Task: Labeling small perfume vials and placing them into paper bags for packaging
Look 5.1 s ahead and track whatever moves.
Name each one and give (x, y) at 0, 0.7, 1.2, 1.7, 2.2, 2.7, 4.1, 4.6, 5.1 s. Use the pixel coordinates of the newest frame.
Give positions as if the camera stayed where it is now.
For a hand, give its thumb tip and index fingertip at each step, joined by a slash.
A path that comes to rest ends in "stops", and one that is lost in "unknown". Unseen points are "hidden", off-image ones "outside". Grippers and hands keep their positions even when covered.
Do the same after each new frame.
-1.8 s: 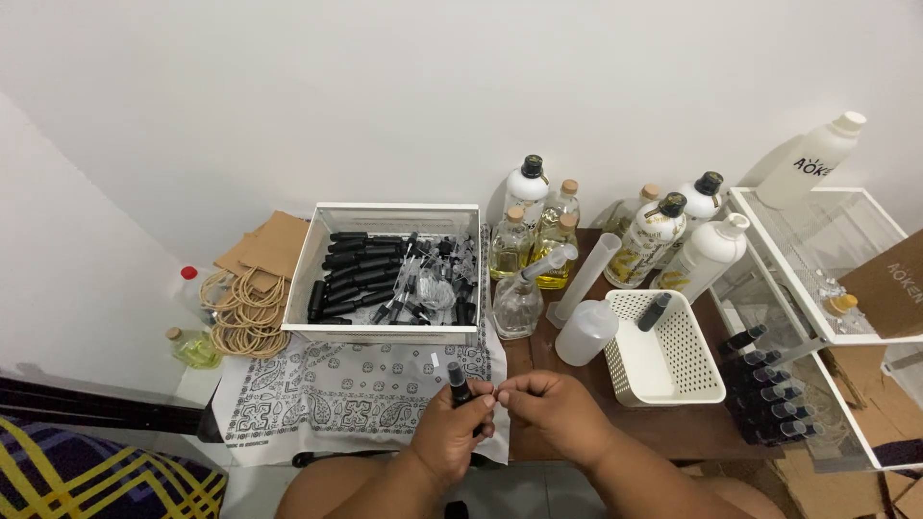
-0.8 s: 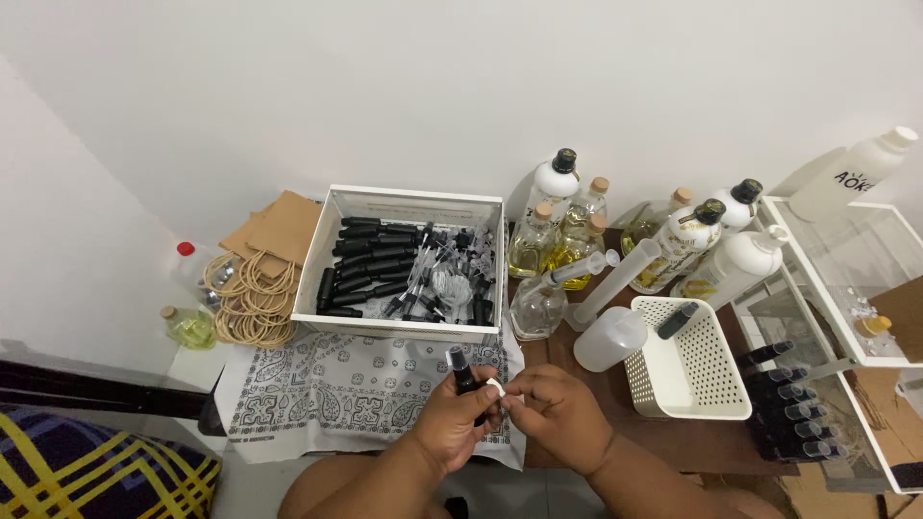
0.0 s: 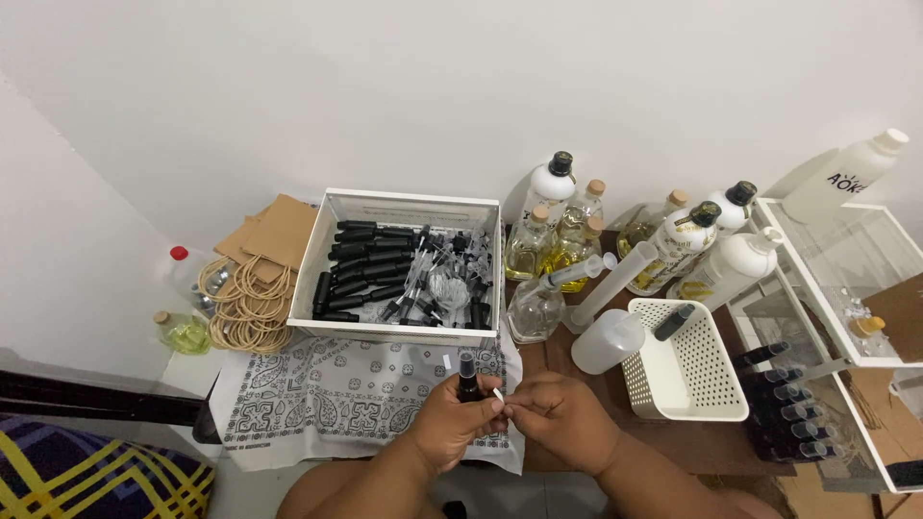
black spray vial: (469, 388) (468, 388) (468, 387) (470, 387) (470, 386) (471, 384) (456, 377) (470, 388) (453, 371)
left hand: (499, 401)/(494, 386) (499, 403)/(496, 388) (499, 402)/(496, 388) (501, 403)/(497, 389) (501, 401)/(499, 389) (500, 400)/(497, 389) (480, 375)/(475, 376) (500, 406)/(483, 392) (488, 376)/(468, 372)
right hand: (507, 410)/(503, 410) (504, 413)/(500, 413) (504, 408)/(499, 410) (506, 410)/(502, 413) (508, 408)/(507, 410) (512, 410)/(506, 406) (521, 393)/(520, 394) (508, 403)/(501, 398) (501, 395)/(501, 389)

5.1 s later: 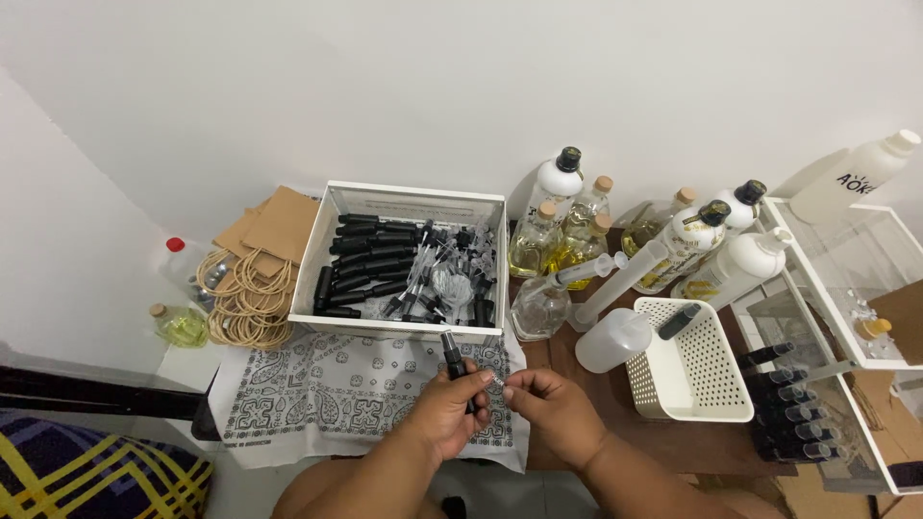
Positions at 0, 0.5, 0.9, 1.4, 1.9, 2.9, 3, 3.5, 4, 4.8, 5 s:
black spray vial: (457, 369) (459, 371) (468, 375) (496, 377) stops
left hand: (493, 374)/(472, 370) (495, 376)/(474, 371) (470, 366)/(486, 366) (486, 396)/(501, 363) (494, 398)/(506, 363) (501, 390)/(506, 361) (502, 390)/(506, 362) (502, 389)/(504, 361) (500, 394)/(503, 363) (498, 396)/(508, 369) (493, 395)/(504, 376)

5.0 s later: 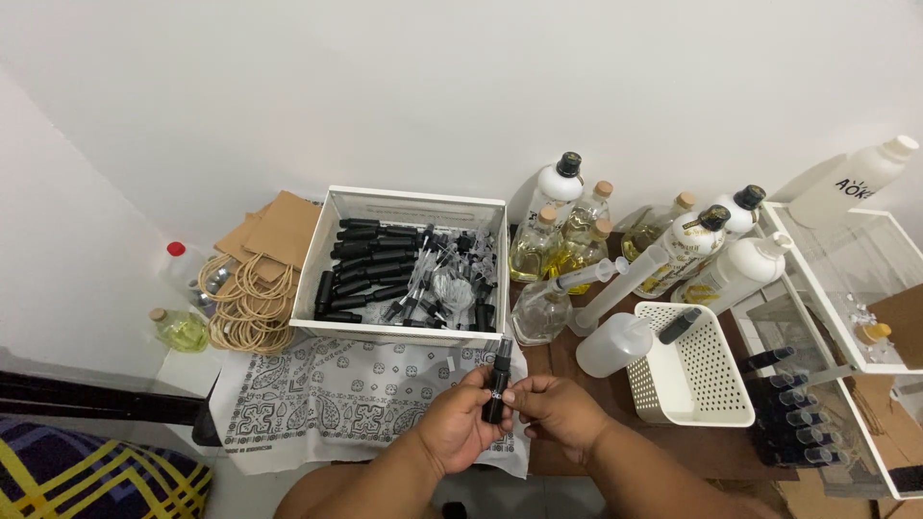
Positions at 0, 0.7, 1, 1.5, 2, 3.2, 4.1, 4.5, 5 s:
black spray vial: (498, 383) (504, 396) (512, 398) (506, 407) (526, 396) (757, 351) hidden hidden hidden
small label sticker: (496, 395) (493, 411) (496, 413) (501, 419) (518, 406) hidden hidden hidden hidden
white strip of label backing: (451, 365) (451, 365) (451, 365) (451, 365) hidden hidden hidden (454, 383) (500, 393)
left hand: (494, 397)/(504, 378) (511, 414)/(517, 390) (506, 405)/(523, 394) (503, 399)/(518, 386) (455, 370)/(469, 369) (453, 390)/(448, 375) (449, 389)/(447, 386) (454, 386)/(451, 393) (487, 393)/(491, 397)
right hand: (503, 393)/(513, 400) (514, 380)/(513, 373) (521, 378)/(520, 379) (523, 380)/(517, 373) (539, 375)/(538, 371) (762, 342)/(769, 338) (749, 349)/(765, 347) (773, 315)/(782, 323) (554, 404)/(553, 387)

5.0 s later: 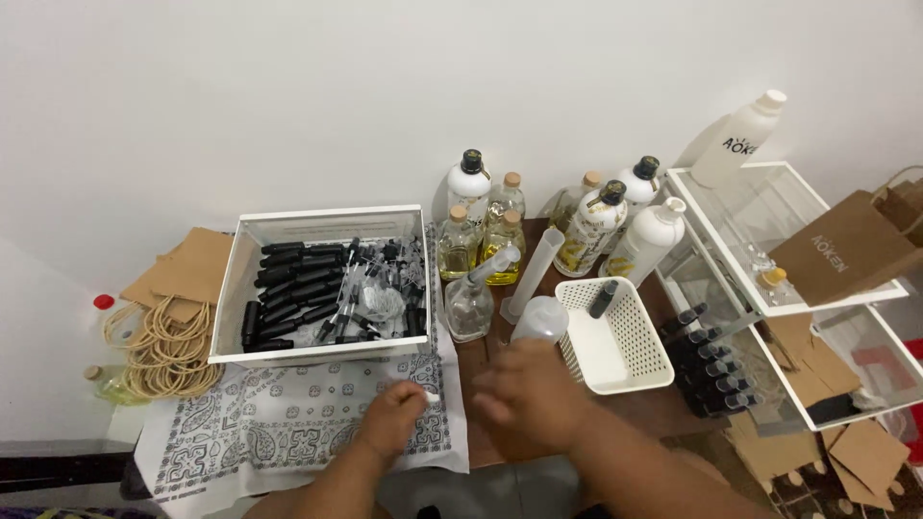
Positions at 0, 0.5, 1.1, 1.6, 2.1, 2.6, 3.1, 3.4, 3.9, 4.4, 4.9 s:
left hand: (425, 399)/(430, 403) (438, 405)/(437, 395) (445, 404)/(445, 379) (438, 401)/(442, 377) (440, 396)/(442, 399) (432, 392)/(427, 393) (441, 396)/(443, 407) (402, 371)/(429, 368) (369, 369)/(399, 356) (372, 367)/(377, 373) (357, 383)/(362, 379)
right hand: (474, 401)/(473, 385) (436, 415)/(435, 408) (450, 413)/(443, 406) (430, 408)/(432, 403) (439, 396)/(433, 390) (426, 402)/(413, 391) (458, 403)/(456, 398) (586, 329)/(595, 334) (795, 290)/(803, 288) (805, 265)/(808, 277) (566, 386)/(568, 392)

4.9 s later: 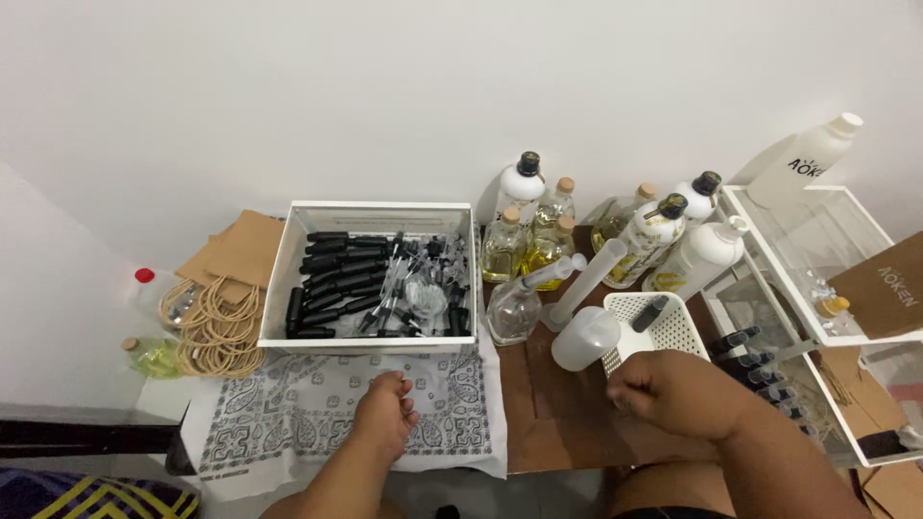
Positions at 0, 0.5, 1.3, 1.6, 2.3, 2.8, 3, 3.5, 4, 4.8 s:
black spray vial: (649, 314) (647, 316) (643, 318) (675, 294) (442, 363) (397, 389) (399, 385) (407, 397) (405, 398) (404, 384)
left hand: (396, 376)/(400, 373) (391, 398)/(396, 386) (411, 394)/(411, 383) (420, 391)/(423, 384) (424, 393)/(429, 372) (386, 369)/(405, 371) (389, 367)/(410, 367) (391, 363)/(416, 391) (401, 374)/(416, 393) (391, 354)/(418, 371)
right hand: (616, 398)/(617, 405) (623, 301)/(612, 288) (654, 313)/(662, 303) (683, 290)/(700, 293) (458, 359)/(450, 346) (421, 298)/(418, 291) (441, 318)/(441, 319) (437, 312)/(431, 309) (441, 315)/(437, 302) (422, 298)/(436, 291)

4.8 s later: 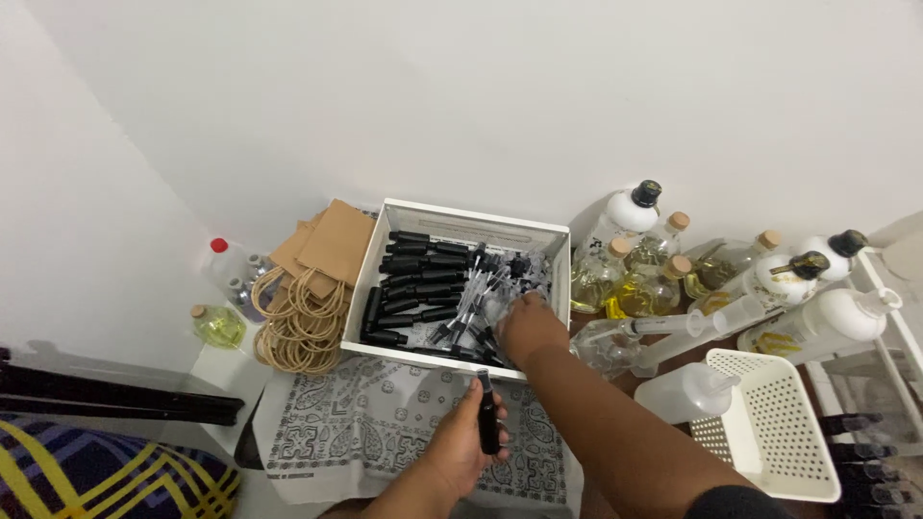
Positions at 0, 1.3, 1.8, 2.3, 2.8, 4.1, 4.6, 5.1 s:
black spray vial: (487, 415) (485, 412) (481, 412) (515, 420) (617, 480) outside outside outside
small label sticker: hidden hidden hidden (573, 381) (650, 476) outside outside outside
left hand: (473, 378)/(500, 401) (471, 375)/(495, 398) (465, 374)/(493, 399) (535, 402)/(524, 412) (657, 488)/(643, 476) outside outside outside
right hand: (503, 318)/(516, 312) (511, 326)/(513, 323) (502, 318)/(507, 320) (584, 383)/(575, 360) (668, 487)/(663, 481) outside outside outside

